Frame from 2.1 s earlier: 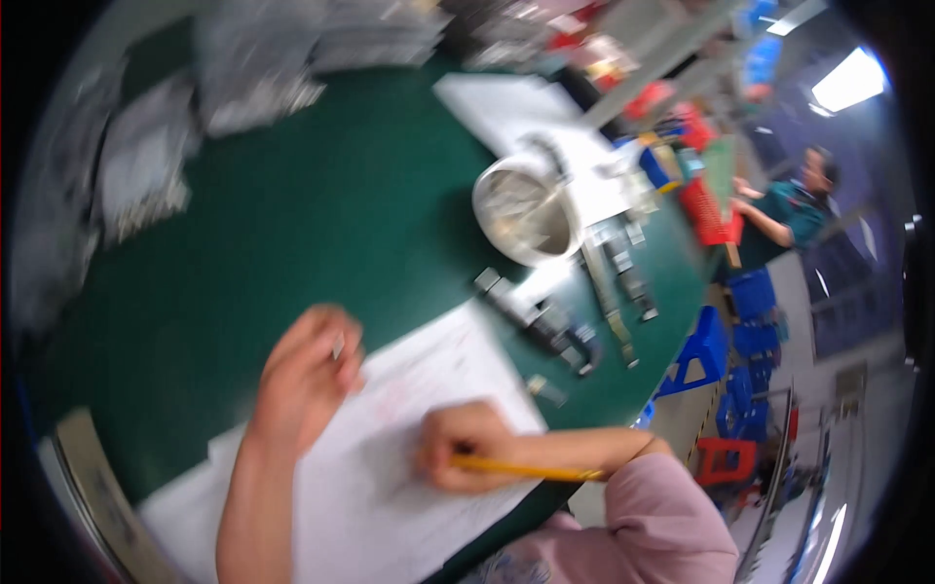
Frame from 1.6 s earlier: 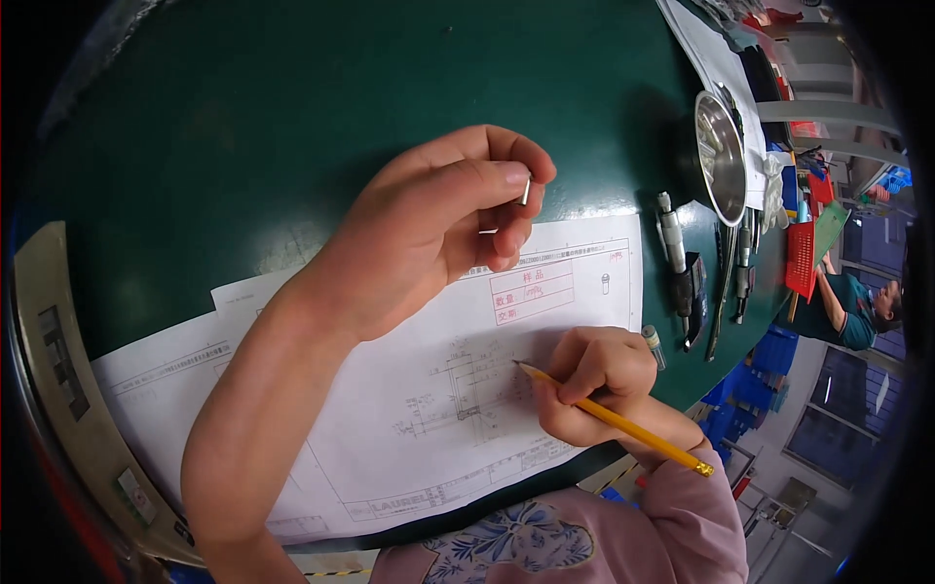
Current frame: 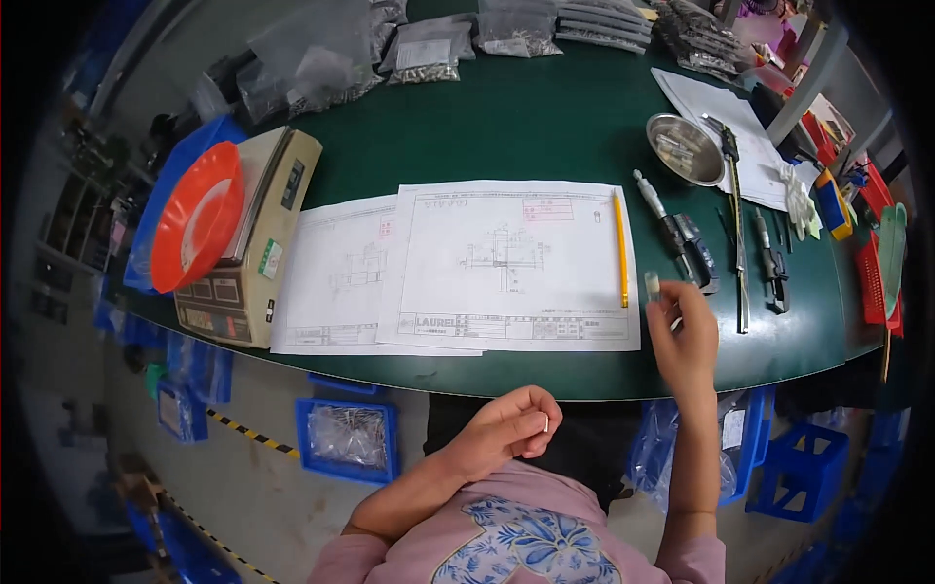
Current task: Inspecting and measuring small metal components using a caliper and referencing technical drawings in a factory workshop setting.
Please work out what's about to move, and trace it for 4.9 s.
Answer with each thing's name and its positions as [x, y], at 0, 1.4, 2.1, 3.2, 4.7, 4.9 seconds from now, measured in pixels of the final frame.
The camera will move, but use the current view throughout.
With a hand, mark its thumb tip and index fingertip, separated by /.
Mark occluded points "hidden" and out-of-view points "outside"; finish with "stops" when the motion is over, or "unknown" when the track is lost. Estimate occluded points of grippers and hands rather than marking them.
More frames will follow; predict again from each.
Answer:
small metal component: [546, 423] hidden hidden hidden hidden [605, 400]
small clear plastic tube: [653, 288] [574, 367] [584, 377] [666, 363] [667, 364] [744, 272]
thin steel pin gauge: hidden [572, 381] [582, 391] [714, 370] [665, 380] [655, 378]
left hand: [541, 416]/[552, 417] [562, 404]/[564, 420] [569, 415]/[562, 427] [634, 373]/[622, 405] [630, 385]/[628, 411] [614, 404]/[628, 399]
right hand: [652, 316]/[660, 299] [601, 353]/[573, 346] [592, 376]/[580, 367] [740, 353]/[725, 357] [692, 342]/[672, 357] [751, 274]/[742, 282]

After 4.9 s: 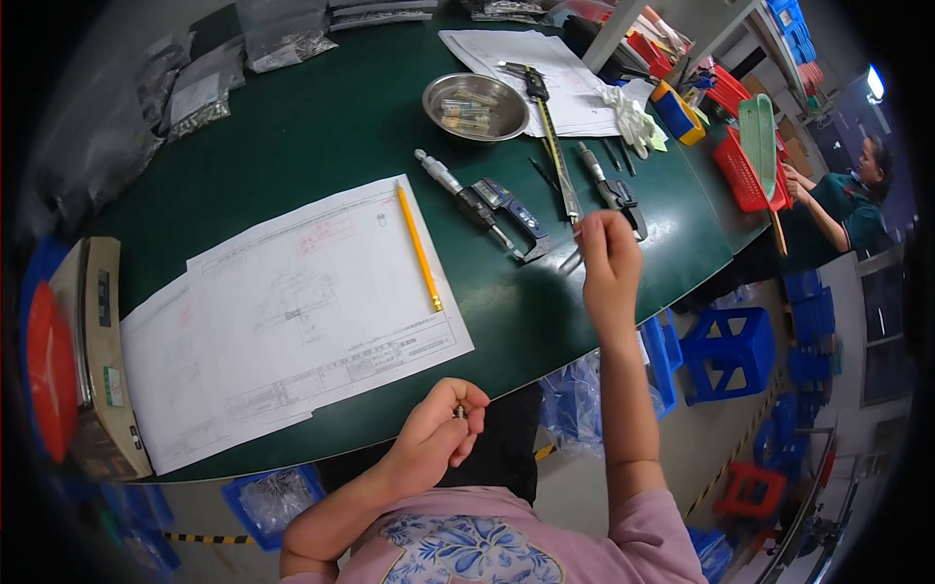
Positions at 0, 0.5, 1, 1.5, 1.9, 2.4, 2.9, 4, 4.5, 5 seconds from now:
small metal component: [460, 412] [414, 422] [394, 418] [414, 424] [419, 419] [425, 424] [369, 399] [378, 402] [420, 411] [414, 444]
small clear plastic tube: [576, 225] [511, 187] stops
thin steel pin gauge: [498, 380] [457, 388] [424, 421] [438, 421] [439, 414] [439, 420] [432, 425] [411, 426] [448, 422] [437, 438]
left hand: [471, 414]/[486, 400] [427, 426]/[432, 410] [387, 419]/[393, 399] [404, 430]/[398, 416] [412, 426]/[420, 410] [413, 422]/[424, 425] [358, 401]/[384, 413] [365, 400]/[397, 415] [402, 417]/[416, 411] [413, 449]/[407, 430]
right hand: [589, 221]/[581, 231] [493, 355]/[494, 357] [441, 409]/[443, 406] [443, 420]/[453, 417] [444, 405]/[459, 400] [451, 415]/[453, 407] [453, 418]/[456, 409] [428, 425]/[427, 421] [467, 416]/[466, 407] [446, 428]/[457, 431]

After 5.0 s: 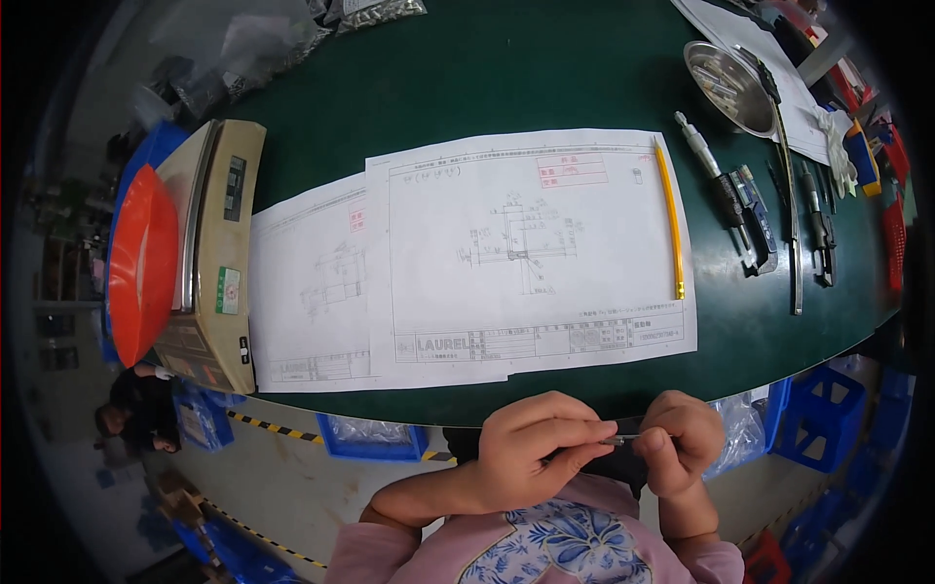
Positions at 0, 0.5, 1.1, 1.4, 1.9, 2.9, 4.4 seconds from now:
small metal component: [608, 439] [572, 437] [560, 433] [554, 432] [575, 439] [569, 426] [543, 407]
thin steel pin gauge: [627, 437] [592, 434] [585, 432] [617, 391] [580, 303] [605, 374] [565, 409]
left hand: [601, 443]/[609, 426] [564, 436]/[571, 414] [555, 434]/[562, 413] [546, 426]/[552, 412] [567, 434]/[572, 422] [563, 421]/[566, 409] [547, 405]/[545, 392]
right hand: [640, 429]/[648, 434] [598, 436]/[607, 440] [590, 439]/[595, 435] [632, 397]/[626, 404] [597, 322]/[604, 313] [615, 380]/[628, 386] [581, 413]/[595, 411]

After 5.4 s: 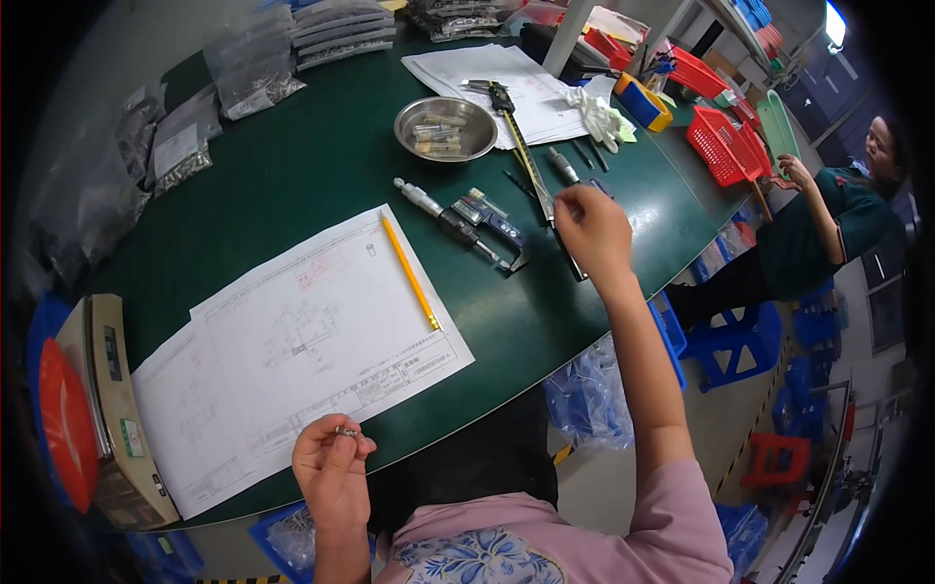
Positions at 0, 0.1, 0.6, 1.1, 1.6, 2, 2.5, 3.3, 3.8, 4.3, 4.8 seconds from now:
small metal component: [346, 432] [354, 431] [343, 452] [347, 451] [347, 466] [361, 461] [403, 450] [455, 444] stops
digital caliper: [504, 105] [504, 105] [519, 91] [615, 117] [469, 373] [488, 383] [679, 220] [522, 449] [504, 452] [487, 454] [485, 453]
left hand: [340, 442]/[335, 419] [347, 441]/[341, 418] [339, 465]/[329, 444] [337, 463]/[339, 438] [339, 475]/[340, 453] [352, 472]/[355, 450] [392, 457]/[404, 434] [446, 455]/[459, 439] [443, 452]/[458, 439] unknown
right hand: [557, 202]/[559, 202] [542, 164]/[551, 165] [525, 108]/[541, 116] [646, 172]/[639, 175] [504, 369]/[576, 345] [515, 375]/[585, 350] [702, 249]/[646, 277] [853, 382]/[732, 457] unknown

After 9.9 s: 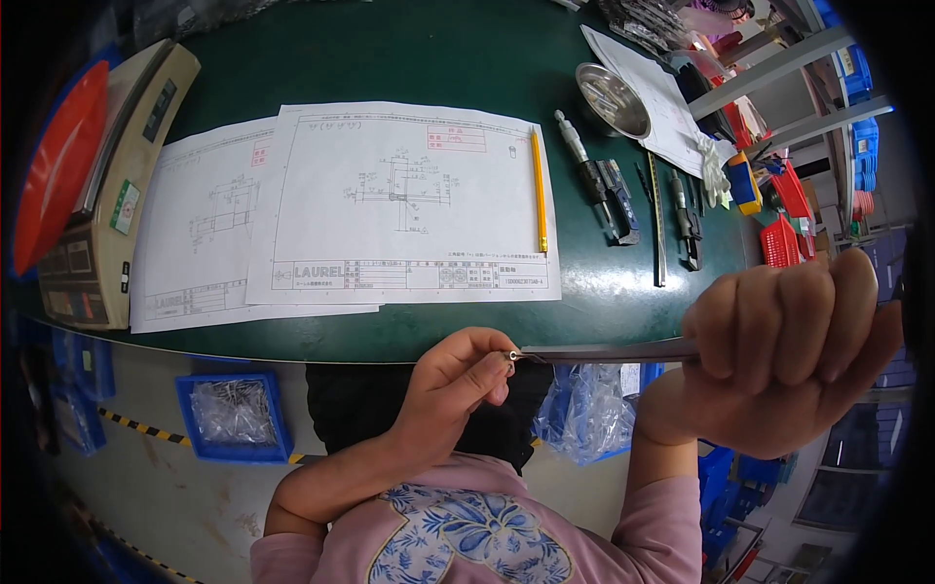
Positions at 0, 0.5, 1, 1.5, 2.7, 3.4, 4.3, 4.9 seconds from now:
small metal component: [513, 355] [513, 355] [504, 358] [508, 361] [559, 420] [557, 416] [549, 413] [554, 402]
digital caliper: [666, 350] [667, 348] [667, 346] [665, 342] [620, 343] [614, 338] [611, 333] [616, 328]
left hand: [499, 361]/[515, 353] [500, 358]/[512, 350] [503, 369]/[507, 349] [506, 375]/[508, 352] [549, 434]/[555, 416] [548, 433]/[555, 416] [540, 429]/[554, 410] [542, 418]/[557, 397]
right hand: [893, 324]/[825, 382] [896, 295]/[831, 354] [895, 305]/[834, 364] [883, 278]/[832, 344] [568, 422]/[567, 410] [561, 421]/[564, 407] [553, 419]/[565, 399] [557, 408]/[563, 393]

